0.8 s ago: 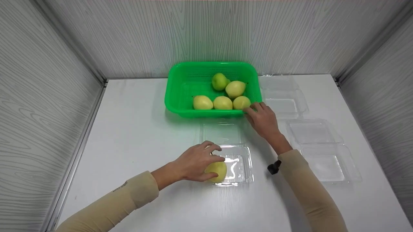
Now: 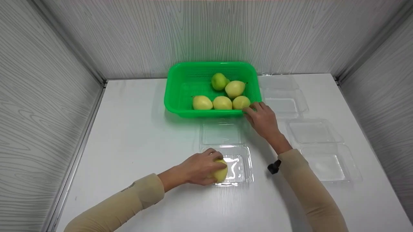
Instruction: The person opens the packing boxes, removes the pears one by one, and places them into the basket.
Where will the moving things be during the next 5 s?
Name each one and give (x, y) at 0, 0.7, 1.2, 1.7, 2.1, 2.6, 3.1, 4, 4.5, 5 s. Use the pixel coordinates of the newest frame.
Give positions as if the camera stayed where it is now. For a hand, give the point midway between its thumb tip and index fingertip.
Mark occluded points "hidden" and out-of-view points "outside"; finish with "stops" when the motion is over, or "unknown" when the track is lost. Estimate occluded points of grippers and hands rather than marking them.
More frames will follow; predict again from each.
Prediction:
yellow pear: (217, 171) (222, 170) (225, 170) (224, 164) (223, 160) (220, 147) (206, 121) (187, 99) (187, 99) hidden
left hand: (218, 170) (224, 170) (226, 170) (224, 164) (224, 159) (221, 147) (208, 122) (188, 95) (187, 95) unknown

